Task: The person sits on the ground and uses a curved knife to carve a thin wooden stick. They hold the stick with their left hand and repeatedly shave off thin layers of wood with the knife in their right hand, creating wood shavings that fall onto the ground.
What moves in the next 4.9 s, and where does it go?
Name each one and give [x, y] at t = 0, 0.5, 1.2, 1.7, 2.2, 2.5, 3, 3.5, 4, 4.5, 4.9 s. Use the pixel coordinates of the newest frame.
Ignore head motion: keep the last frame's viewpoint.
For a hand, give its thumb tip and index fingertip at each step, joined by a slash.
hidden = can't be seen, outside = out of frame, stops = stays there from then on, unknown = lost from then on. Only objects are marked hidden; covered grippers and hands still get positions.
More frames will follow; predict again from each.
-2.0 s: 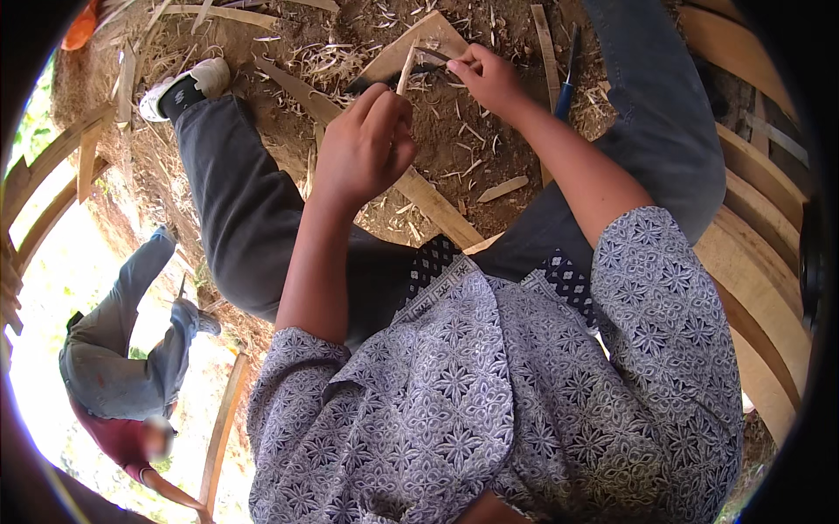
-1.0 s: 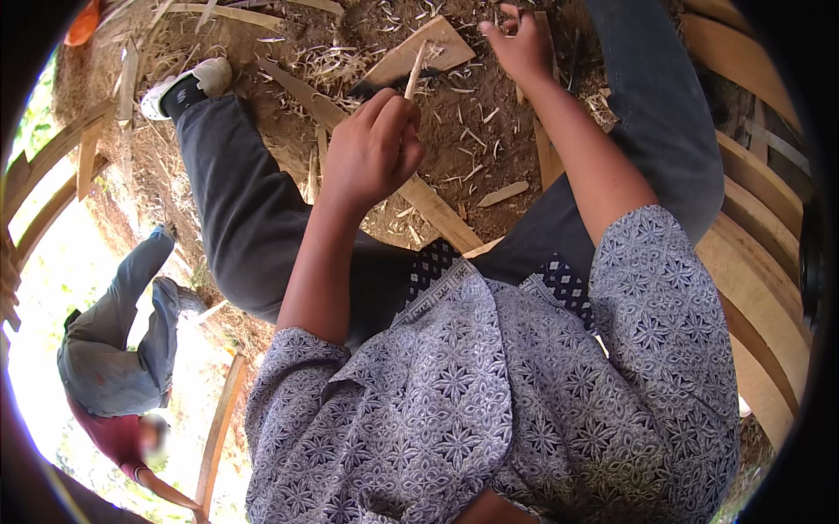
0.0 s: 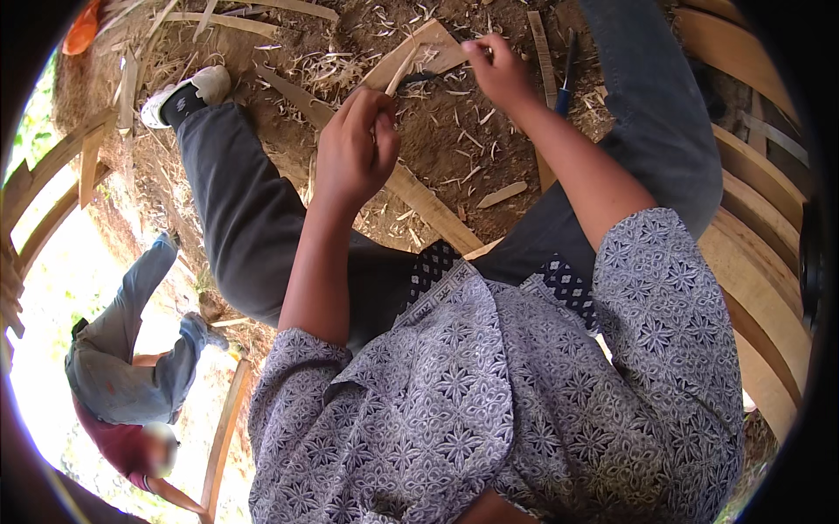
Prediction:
curved carving knife: [477, 46] [491, 31] [433, 63] [453, 49] [475, 37] [418, 73] [454, 62] [421, 70] [412, 72] [433, 57] [418, 67]
left hand: [385, 120]/[387, 114] [388, 119]/[390, 116] [388, 106]/[391, 107] [396, 111]/[396, 112] [392, 109]/[391, 111] [373, 98]/[380, 104] [377, 97]/[384, 104] stops
right hand: [460, 46]/[469, 47] [466, 31]/[476, 30] [432, 66]/[440, 65] [423, 47]/[437, 49] [451, 37]/[468, 34] [415, 74]/[423, 66] [451, 67]/[456, 65] [421, 78]/[429, 74] [410, 80]/[418, 74] [429, 65]/[435, 61] [420, 69]/[427, 65]

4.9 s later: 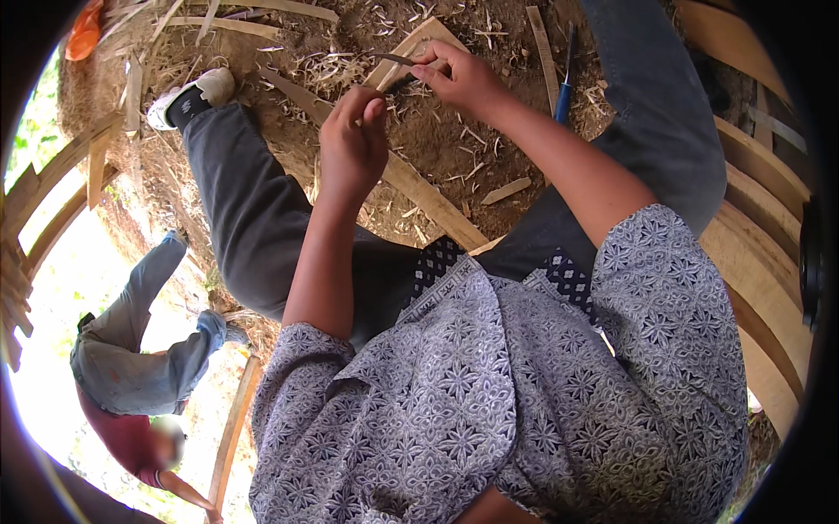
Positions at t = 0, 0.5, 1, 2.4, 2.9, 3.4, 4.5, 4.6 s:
curved carving knife: [418, 65] [408, 68] [429, 59] [416, 64] [452, 51] [413, 80] [457, 69] [458, 67]
left hand: [378, 94]/[381, 105] [370, 90]/[375, 101] [371, 90]/[376, 101] [362, 87]/[370, 98] [353, 90]/[364, 102] [383, 97]/[382, 106] [367, 97]/[375, 106] [368, 97]/[375, 106]
right hand: [420, 67]/[428, 63] [409, 70]/[416, 67] [423, 66]/[429, 60] [415, 69]/[421, 63] [444, 53]/[448, 50] [411, 86]/[422, 82] [451, 69]/[462, 65] [450, 69]/[461, 65]

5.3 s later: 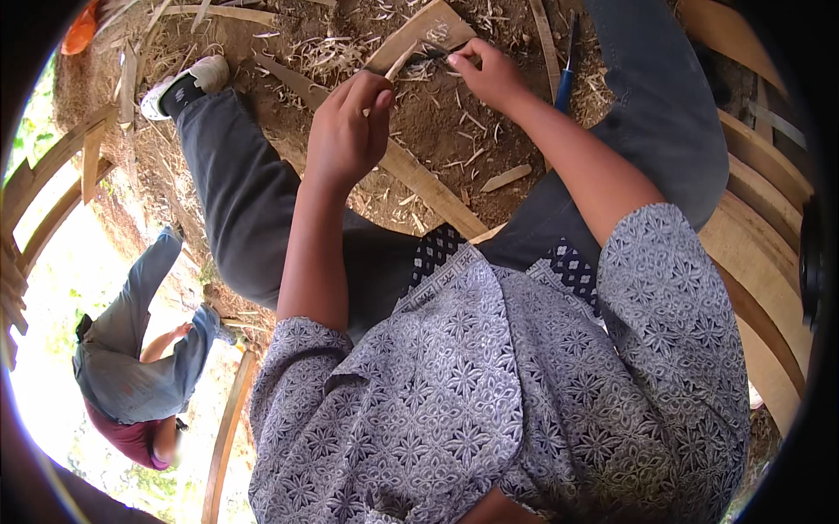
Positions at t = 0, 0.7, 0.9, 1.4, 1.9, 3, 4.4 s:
curved carving knife: [454, 56] [446, 57] [458, 51] [439, 56] [416, 60] [421, 59] [454, 49]
left hand: [389, 93]/[387, 94] [374, 93]/[377, 91] [377, 92]/[379, 92] [384, 87]/[383, 90] [375, 84]/[378, 95] [373, 92]/[376, 95] [388, 96]/[390, 93]
right hand: [445, 66]/[454, 63] [441, 71]/[452, 67] [452, 60]/[461, 56] [430, 62]/[442, 59] [413, 69]/[428, 67] [427, 65]/[440, 61] [445, 57]/[457, 56]

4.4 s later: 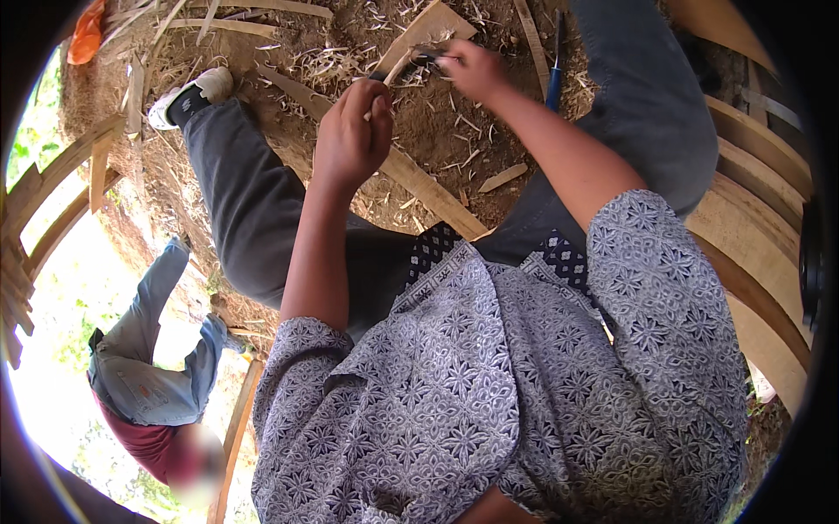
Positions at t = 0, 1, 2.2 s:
curved carving knife: [443, 55] [433, 52] [418, 56]
left hand: [379, 101]/[382, 98] [378, 99]/[382, 96] [357, 82]/[365, 87]
right hand: [435, 63]/[447, 62] [430, 60]/[441, 58] [417, 62]/[428, 59]

